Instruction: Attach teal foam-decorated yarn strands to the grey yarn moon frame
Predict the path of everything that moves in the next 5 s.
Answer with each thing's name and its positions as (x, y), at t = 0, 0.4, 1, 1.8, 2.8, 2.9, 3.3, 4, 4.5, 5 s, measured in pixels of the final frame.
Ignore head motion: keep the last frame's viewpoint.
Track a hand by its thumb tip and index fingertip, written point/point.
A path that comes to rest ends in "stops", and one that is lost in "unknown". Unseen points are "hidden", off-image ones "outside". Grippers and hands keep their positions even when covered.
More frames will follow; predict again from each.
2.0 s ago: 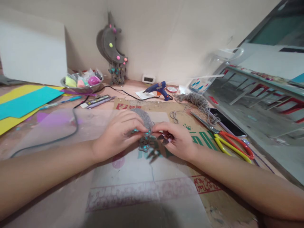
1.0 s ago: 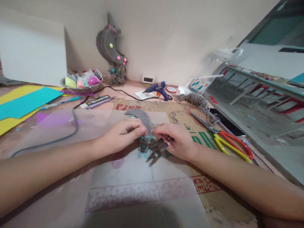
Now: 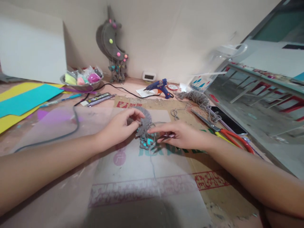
grey yarn strand with teal foam beads: (148, 139) (155, 129) (154, 129) (151, 126) stops
small metal scissors: (166, 136) (180, 125) (179, 131) (172, 119) (159, 123) (159, 123) (158, 123) (159, 124) (160, 123) (169, 123)
left hand: (138, 122)/(143, 119) (146, 123)/(150, 123) (153, 128)/(161, 135) (152, 129)/(152, 133) (150, 126)/(145, 131) (149, 127)/(145, 132) (150, 127)/(145, 132) (150, 128)/(145, 133) (150, 128)/(145, 133) (149, 125)/(147, 129)
right hand: (160, 139)/(149, 134) (168, 125)/(158, 123) (168, 131)/(151, 123) (162, 119)/(156, 113) (159, 125)/(154, 117) (159, 125)/(154, 118) (159, 125)/(153, 119) (157, 127)/(153, 118) (159, 125)/(154, 119) (159, 124)/(157, 123)

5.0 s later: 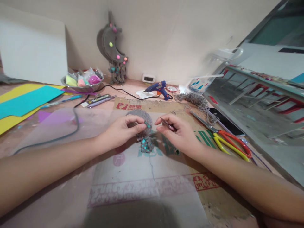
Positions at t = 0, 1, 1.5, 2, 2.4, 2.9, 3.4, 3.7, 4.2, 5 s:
grey yarn strand with teal foam beads: (148, 127) (151, 130) (150, 133) (150, 133) (149, 132) (149, 133) (149, 133) (148, 131) stops
small metal scissors: (168, 125) (163, 128) (164, 128) (164, 130) (164, 131) (164, 133) (167, 116) (159, 124) stops
left hand: (149, 126)/(146, 130) (148, 130)/(147, 131) (146, 132)/(145, 134) (149, 134)/(146, 134) (146, 132)/(145, 132) (148, 134)/(145, 134) (146, 129)/(147, 131) stops
right hand: (158, 126)/(156, 124) (151, 131)/(152, 126) (155, 129)/(150, 125) (151, 131)/(153, 135) (153, 131)/(150, 129) (151, 134)/(150, 132) (164, 120)/(156, 118) (155, 129)/(149, 121) (153, 132)/(147, 124) (155, 128)/(149, 121)

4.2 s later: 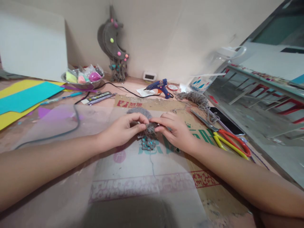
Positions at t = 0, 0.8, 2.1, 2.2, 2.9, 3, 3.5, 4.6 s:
small metal scissors: (160, 125) (159, 123) (161, 121) (161, 121) (166, 117) (169, 119) (169, 126) (165, 131)
right hand: (154, 129)/(148, 122) (156, 126)/(150, 119) (157, 124)/(151, 119) (157, 123)/(152, 118) (159, 119)/(157, 113) (158, 120)/(156, 116) (157, 123)/(155, 123) (153, 130)/(151, 130)

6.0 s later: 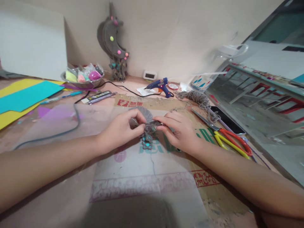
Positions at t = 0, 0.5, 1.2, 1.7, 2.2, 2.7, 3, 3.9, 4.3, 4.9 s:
small metal scissors: (160, 124) (159, 124) (160, 124) (159, 124) (158, 121) (166, 126) (165, 128) (164, 131) (164, 131) (159, 123)
left hand: (143, 125)/(144, 125) (143, 126)/(144, 126) (144, 125)/(144, 126) (143, 125)/(143, 126) (144, 124)/(143, 124) (150, 124)/(147, 124) (150, 127)/(148, 127) (148, 127)/(150, 128) (149, 128)/(149, 129) (145, 126)/(144, 127)
right hand: (157, 127)/(153, 119) (157, 127)/(152, 121) (157, 127)/(153, 121) (157, 127)/(152, 121) (158, 125)/(155, 118) (155, 125)/(153, 117) (153, 128)/(152, 126) (154, 129)/(152, 129) (154, 129)/(153, 130) (157, 125)/(152, 118)

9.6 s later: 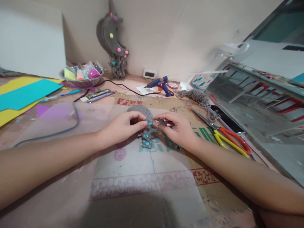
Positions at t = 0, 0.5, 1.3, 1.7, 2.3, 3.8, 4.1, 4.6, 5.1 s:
small metal scissors: (161, 123) (161, 126) (157, 128) (161, 126) (170, 122) (177, 124) (177, 121) (178, 115) (183, 108)
left hand: (148, 122)/(146, 126) (149, 127)/(148, 130) (149, 126)/(144, 133) (149, 123)/(149, 121) (146, 123)/(144, 125) (153, 129)/(153, 127) (152, 129)/(153, 130) (152, 127)/(150, 131) (150, 124)/(154, 122)
right hand: (157, 125)/(154, 119) (156, 127)/(152, 123) (156, 125)/(154, 124) (157, 125)/(153, 123) (159, 119)/(156, 120) (160, 120)/(164, 122) (161, 116)/(162, 117) (163, 112)/(165, 113) (169, 105)/(173, 109)

